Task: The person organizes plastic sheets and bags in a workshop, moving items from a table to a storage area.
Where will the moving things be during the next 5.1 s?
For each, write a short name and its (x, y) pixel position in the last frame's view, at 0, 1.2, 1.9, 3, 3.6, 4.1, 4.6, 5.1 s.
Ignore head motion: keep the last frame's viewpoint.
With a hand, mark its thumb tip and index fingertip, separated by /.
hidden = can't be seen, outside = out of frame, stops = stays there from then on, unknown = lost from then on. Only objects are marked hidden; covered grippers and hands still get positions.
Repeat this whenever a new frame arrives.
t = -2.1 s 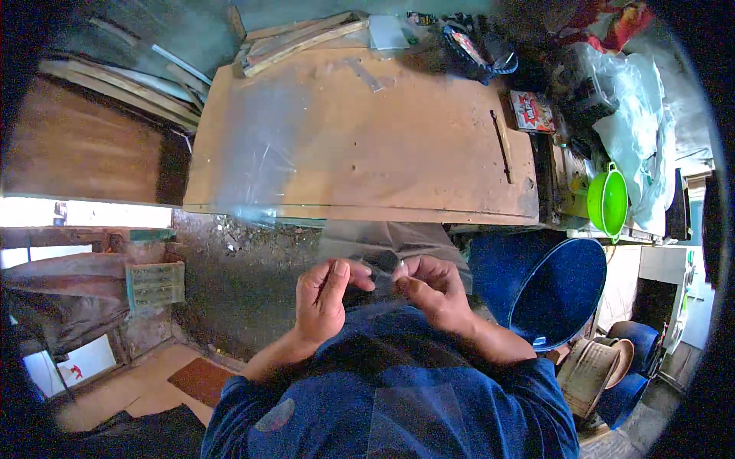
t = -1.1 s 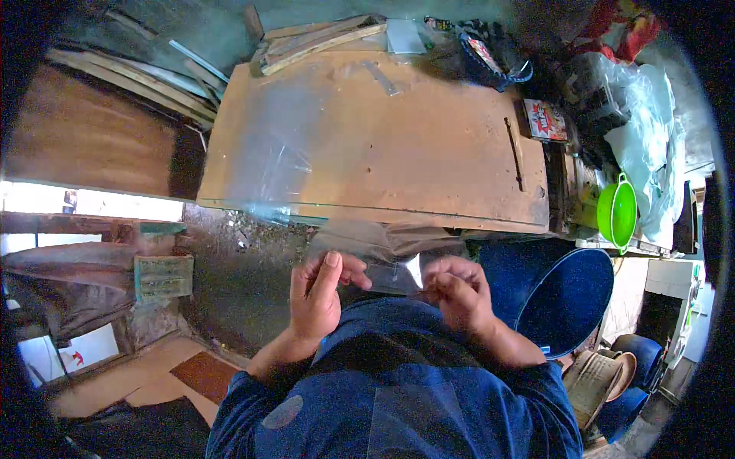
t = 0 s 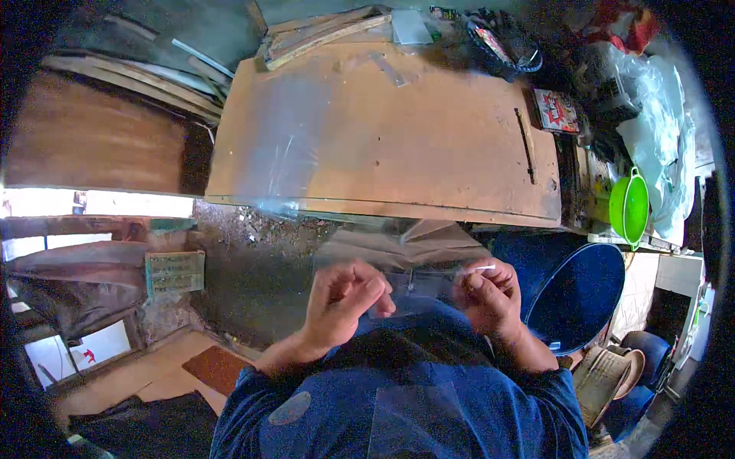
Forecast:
large clear plastic sheet: (404, 255) (386, 329) (387, 134) (409, 166) stops
small clear plastic piece: (418, 420) (418, 420) (418, 420) (418, 420) (418, 420) (403, 260) (410, 246) (406, 226)
left hand: (371, 280)/(382, 291) (314, 361)/(308, 344) (354, 193)/(338, 163) (391, 217)/(390, 185) (382, 225)/(373, 190) (376, 228)/(393, 232) (406, 228)/(406, 233) (394, 230)/(392, 216)
right hand: (474, 280)/(466, 274) (428, 270)/(412, 260) (442, 148)/(438, 153) (436, 209)/(449, 179) (437, 284)/(443, 220) (409, 250)/(407, 254) (412, 252)/(411, 255) (414, 230)/(412, 233)

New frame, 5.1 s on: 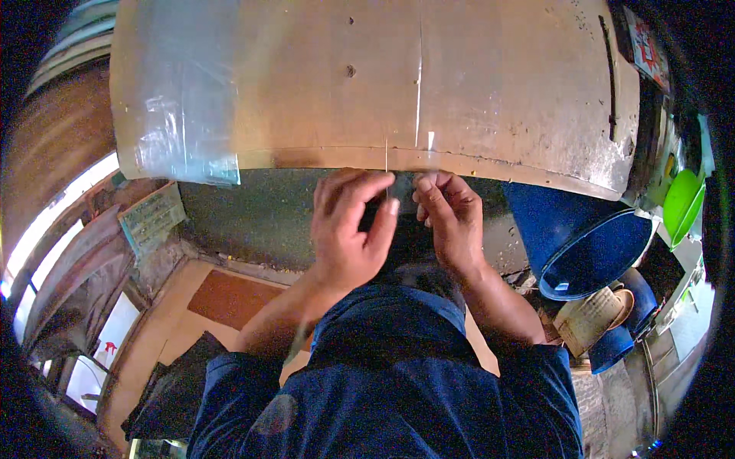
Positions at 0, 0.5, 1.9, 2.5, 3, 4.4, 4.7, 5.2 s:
left hand: (391, 201)/(386, 176) (438, 213)/(425, 155) (431, 210)/(417, 156) (433, 211)/(421, 155) (435, 211)/(425, 157) (437, 212)/(427, 162) (437, 213)/(427, 162) (443, 213)/(424, 151)
right hand: (425, 183)/(420, 186) (432, 184)/(427, 185) (607, 158)/(613, 157) (616, 127)/(618, 126) (620, 137)/(621, 133) (438, 148)/(437, 136) (438, 143)/(437, 134) (481, 202)/(482, 193)

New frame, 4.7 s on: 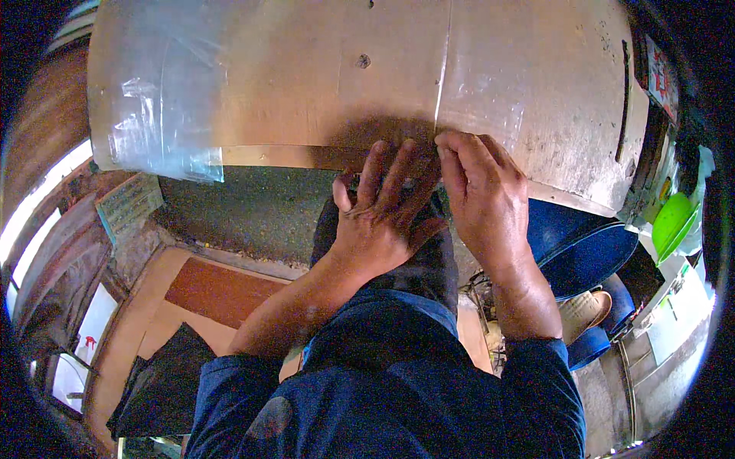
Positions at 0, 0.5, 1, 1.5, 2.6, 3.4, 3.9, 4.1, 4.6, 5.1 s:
large clear plastic sheet: (442, 67) (442, 67) (442, 67) (442, 67) (441, 51) (441, 121) (380, 231) (264, 143) (116, 92) (174, 59)
left hand: (438, 221)/(433, 167) (447, 222)/(432, 156) (430, 235)/(435, 177) (386, 235)/(381, 183) (321, 108)/(327, 127) (353, 125)/(356, 132) (297, 247)/(309, 254) (223, 208)/(239, 210) (147, 175)/(158, 164) (143, 143)/(121, 133)
right hand: (451, 151)/(451, 141) (486, 213)/(488, 205) (505, 213)/(509, 205) (596, 205)/(596, 202) (611, 220)/(610, 220) (505, 213)/(489, 200) (479, 137)/(451, 139) (423, 122)/(406, 101) (267, 90)/(284, 35) (279, 65)/(318, 25)

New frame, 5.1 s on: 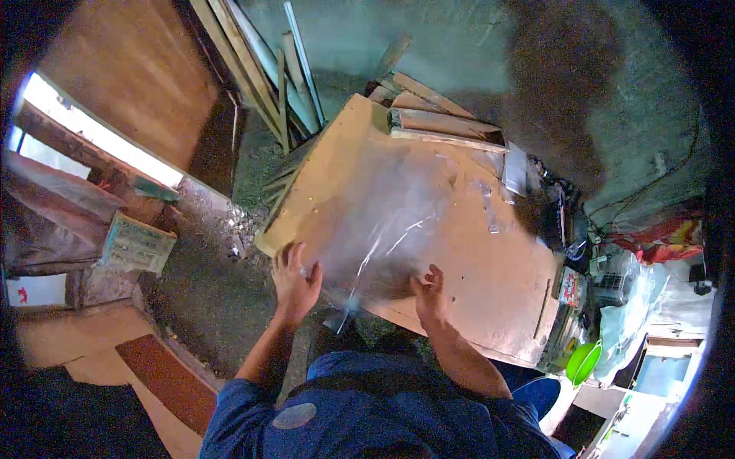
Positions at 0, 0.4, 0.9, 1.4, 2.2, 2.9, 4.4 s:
large clear plastic sheet: (379, 247) (385, 230) hidden hidden hidden hidden hidden
stack of clear plastic bags: (379, 227) (379, 227) (384, 226) (379, 225) (380, 226) (370, 224) (384, 247)
left hand: (315, 266)/(300, 245) (334, 236)/(309, 209) (349, 218)/(333, 210) (350, 219)/(338, 211) (351, 218)/(334, 197) (340, 209)/(331, 195) (350, 223)/(367, 224)
right hand: (408, 278)/(427, 266) (406, 274)/(419, 267) (395, 263)/(406, 261) (393, 264)/(399, 260) (394, 266)/(401, 261) (392, 262)/(400, 258) (421, 249)/(402, 245)

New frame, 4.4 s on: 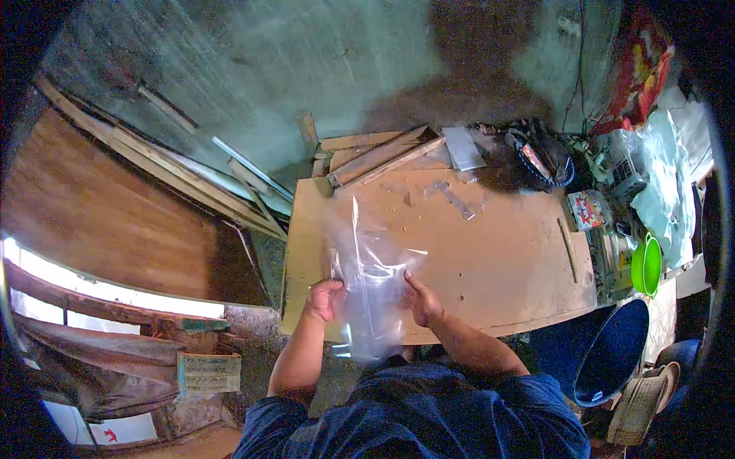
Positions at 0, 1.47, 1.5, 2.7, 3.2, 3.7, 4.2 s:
stack of clear plastic bags: (371, 287) (371, 271) (370, 264) (398, 274) (401, 272) stops
left hand: (338, 282)/(353, 276) (330, 255)/(335, 246) (330, 245)/(334, 236) (368, 299)/(365, 298) (367, 291)/(358, 290) (364, 291)/(333, 277) (358, 290)/(329, 275)
right hand: (409, 272)/(397, 276) (407, 244)/(400, 239) (406, 237)/(401, 230) (435, 290)/(437, 285) (435, 287)/(434, 286) (430, 287)/(446, 258) (397, 309)/(389, 290)

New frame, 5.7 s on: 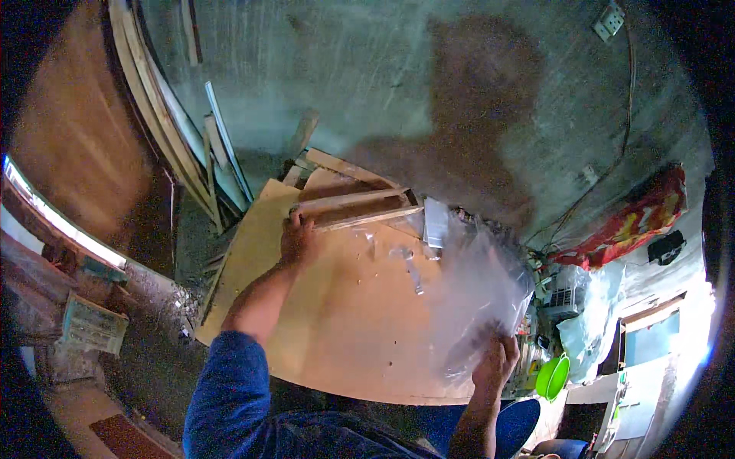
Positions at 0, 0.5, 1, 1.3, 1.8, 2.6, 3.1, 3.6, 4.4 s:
stack of clear plastic bags: (482, 301) (456, 241) (368, 209) (375, 205) stops
narrow rectangular wooden frame: (356, 209) (311, 298) (274, 311) (299, 277) (326, 231) (357, 243) stops
left hand: (313, 230)/(308, 217) (255, 349)/(247, 339) (227, 367)/(217, 364) (253, 333)/(247, 327) (287, 272)/(280, 261) (268, 409)/(262, 390) (335, 367)/(329, 341) (387, 399)/(392, 381) (331, 346)/(317, 321)
right hand: (496, 334)/(494, 326) (474, 238)/(467, 237) (371, 223)/(385, 210) (415, 325)/(421, 317) (426, 387)/(430, 382) (366, 438)/(366, 435) (383, 434)/(385, 431) (396, 438)/(398, 437) (439, 376)/(454, 364)

